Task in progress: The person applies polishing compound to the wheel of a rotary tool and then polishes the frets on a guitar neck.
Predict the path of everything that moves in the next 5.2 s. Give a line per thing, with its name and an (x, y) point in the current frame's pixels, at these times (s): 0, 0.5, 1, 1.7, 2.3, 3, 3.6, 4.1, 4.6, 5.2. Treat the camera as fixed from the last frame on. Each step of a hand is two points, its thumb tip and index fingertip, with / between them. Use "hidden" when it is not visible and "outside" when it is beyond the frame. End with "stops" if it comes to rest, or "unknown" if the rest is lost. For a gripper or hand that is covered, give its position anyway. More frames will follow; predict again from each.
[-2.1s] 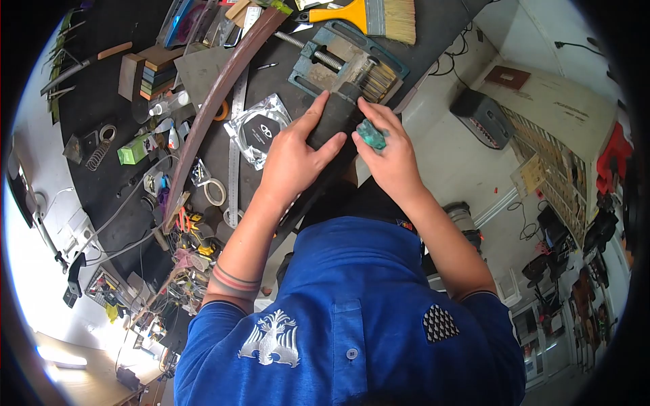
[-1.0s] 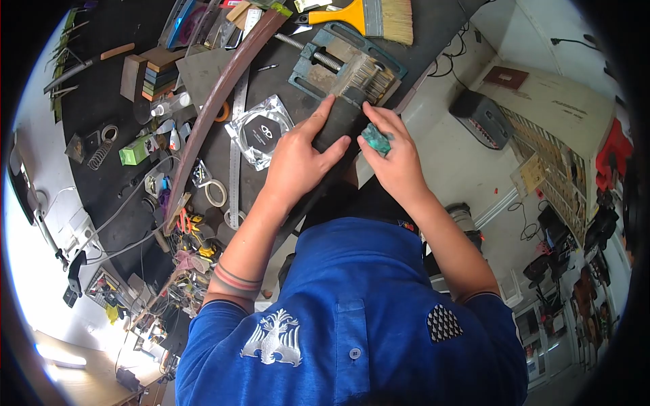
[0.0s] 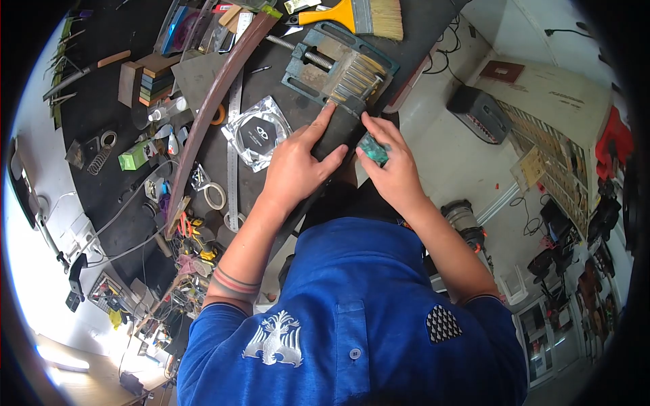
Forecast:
black rotary tool: (338, 132) (334, 128) (328, 127) (336, 132) (331, 134) (326, 132) (315, 126) (331, 143) (331, 143) (319, 138)
green polishing compound block: (374, 149) (369, 145) (366, 141) (373, 148) (367, 152) (362, 146) (351, 135) (367, 158) (367, 159) (354, 148)
left hand: (343, 151)/(331, 103) (338, 147)/(324, 101) (333, 145)/(318, 100) (339, 152)/(327, 106) (337, 153)/(323, 106) (332, 150)/(317, 105) (324, 142)/(305, 100) (338, 162)/(327, 114) (336, 162)/(326, 115) (328, 154)/(312, 110)
right hand: (359, 152)/(363, 114) (356, 148)/(358, 111) (353, 144)/(354, 107) (359, 151)/(362, 116) (352, 153)/(356, 116) (349, 149)/(351, 112) (338, 139)/(337, 102) (356, 161)/(359, 125) (355, 162)/(358, 126) (344, 154)/(344, 117)

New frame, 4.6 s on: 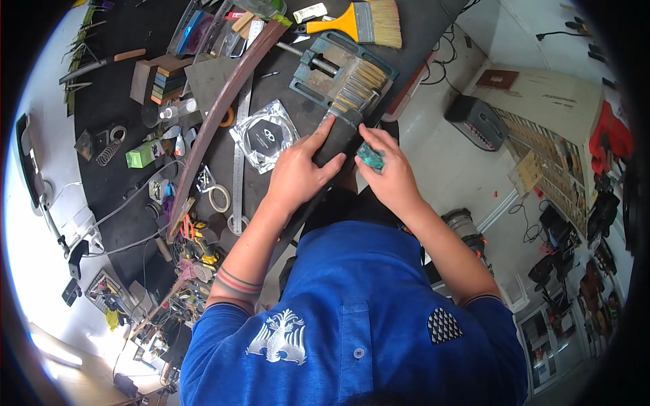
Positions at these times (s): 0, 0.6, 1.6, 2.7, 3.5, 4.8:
black rotary tool: (336, 141) (325, 137) (331, 144) (316, 137) (317, 150) (319, 150)
green polishing compound block: (370, 156) (358, 146) (366, 158) (348, 145) (352, 160) (352, 159)
left hand: (341, 159)/(331, 116) (334, 151)/(318, 111) (338, 162)/(326, 120) (325, 151)/(306, 112) (325, 165)/(312, 124) (325, 164)/(312, 123)
right hand: (358, 160)/(362, 126) (348, 152)/(349, 117) (355, 162)/(358, 128) (337, 149)/(337, 115) (344, 165)/(343, 130) (341, 163)/(343, 130)

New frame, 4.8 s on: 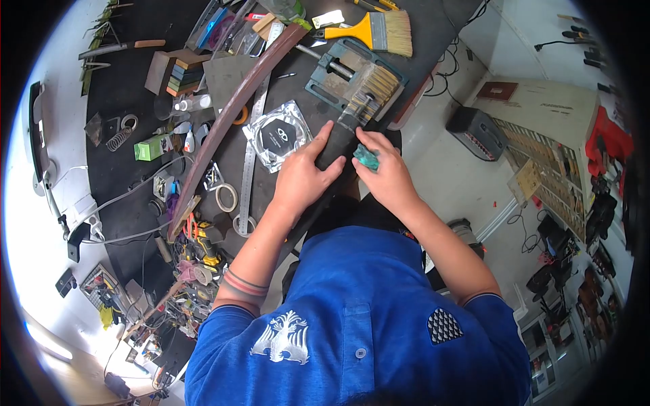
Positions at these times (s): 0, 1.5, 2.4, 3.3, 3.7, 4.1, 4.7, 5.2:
black rotary tool: (335, 147) (336, 156) (336, 161) (322, 156) (333, 163) (319, 153) (315, 161) (327, 169)
green polishing compound block: (367, 157) (367, 168) (368, 173) (354, 163) (364, 176) (349, 160) (345, 168) (359, 180)
left hand: (341, 161)/(329, 122) (339, 171)/(331, 130) (339, 177)/(330, 136) (331, 170)/(317, 132) (335, 179)/(327, 138) (326, 168)/(311, 131) (323, 175)/(309, 139) (332, 184)/(322, 143)
right hand: (356, 161)/(358, 130) (357, 170)/(360, 140) (357, 176)/(360, 145) (343, 167)/(344, 137) (355, 179)/(357, 148) (339, 165)/(339, 134) (336, 174)/(336, 142) (350, 184)/(350, 154)

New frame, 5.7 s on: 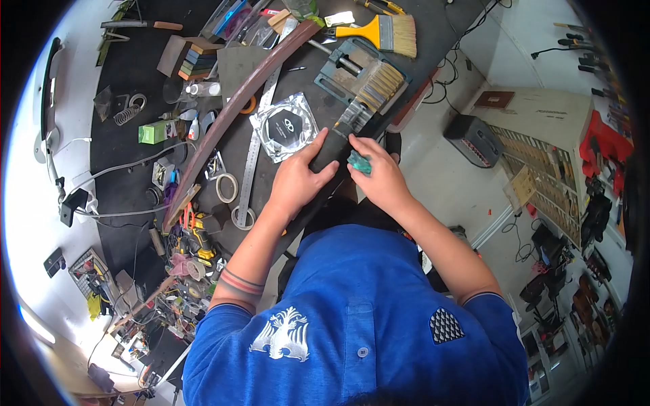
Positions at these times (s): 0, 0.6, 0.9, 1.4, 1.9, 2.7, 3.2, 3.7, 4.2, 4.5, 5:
black rotary tool: (329, 152) (326, 161) (318, 153) (329, 161) (320, 165) (283, 178) (296, 198) (315, 167) (320, 161) (321, 161) (315, 158)
green polishing compound block: (360, 162) (357, 173) (347, 161) (360, 174) (353, 176) (463, 205) (427, 186) (355, 182) (349, 181) (353, 180) (348, 173)
left hand: (336, 166)/(325, 129) (330, 175)/(321, 136) (325, 167)/(312, 133) (333, 176)/(327, 138) (324, 181)/(316, 142) (297, 195)/(282, 170) (313, 210)/(287, 183) (326, 177)/(310, 148) (331, 172)/(316, 141) (330, 171)/(316, 138) (327, 168)/(310, 139)
right hand: (351, 167)/(352, 137) (346, 176)/(346, 146) (338, 166)/(338, 136) (351, 178)/(352, 148) (343, 181)/(342, 151) (451, 210)/(456, 197) (419, 195)/(420, 180) (344, 185)/(343, 158) (339, 184)/(337, 151) (342, 182)/(339, 152) (337, 177)/(334, 147)

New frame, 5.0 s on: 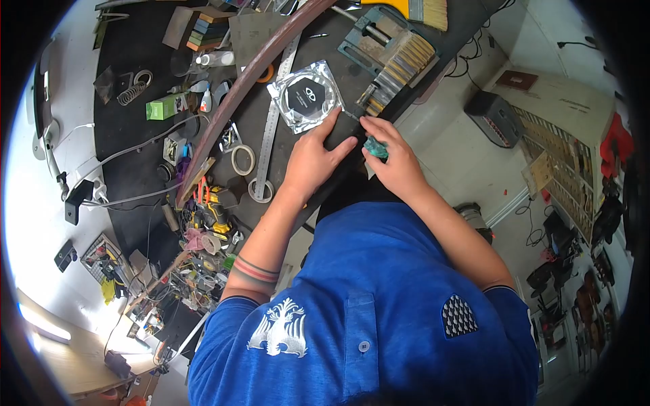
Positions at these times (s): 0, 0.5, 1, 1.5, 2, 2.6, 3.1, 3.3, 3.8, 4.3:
black rotary tool: (341, 131) (351, 137) (353, 139) (339, 134) (341, 141) (338, 141) (346, 145) (346, 146) (342, 146) (331, 147)
green polishing compound block: (376, 148) (385, 158) (387, 159) (374, 148) (374, 157) (373, 154) (379, 162) (381, 165) (379, 166) (366, 161)
left hand: (354, 141)/(335, 110) (362, 150)/(347, 115) (364, 151)/(352, 115) (352, 144)/(332, 114) (353, 152)/(336, 119) (352, 151)/(333, 120) (356, 157)/(342, 122) (355, 158)/(344, 122) (353, 159)/(341, 124) (345, 160)/(329, 129)
right hand: (365, 151)/(362, 120) (375, 161)/(372, 130) (377, 162)/(375, 130) (365, 152)/(359, 120) (366, 160)/(360, 129) (366, 159)/(358, 127) (373, 166)/(367, 133) (374, 168)/(368, 137) (371, 169)/(366, 137) (361, 167)/(351, 134)

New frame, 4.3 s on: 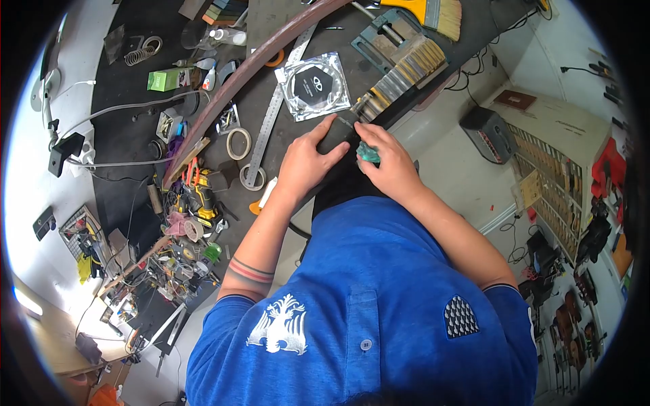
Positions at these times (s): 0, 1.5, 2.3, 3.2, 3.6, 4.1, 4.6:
black rotary tool: (335, 136) (342, 140) (327, 142) (334, 148) (338, 151) (331, 145) (326, 156)
green polishing compound block: (369, 153) (375, 162) (362, 157) (367, 167) (366, 165) (365, 163) (359, 175)
left hand: (347, 150)/(334, 118) (350, 154)/(341, 119) (341, 155)/(327, 123) (344, 160)/(333, 126) (344, 164)/(338, 128) (343, 157)/(331, 124) (335, 169)/(325, 135)
right hand: (363, 159)/(357, 125) (370, 165)/(365, 133) (359, 165)/(350, 130) (363, 173)/(356, 137) unknown

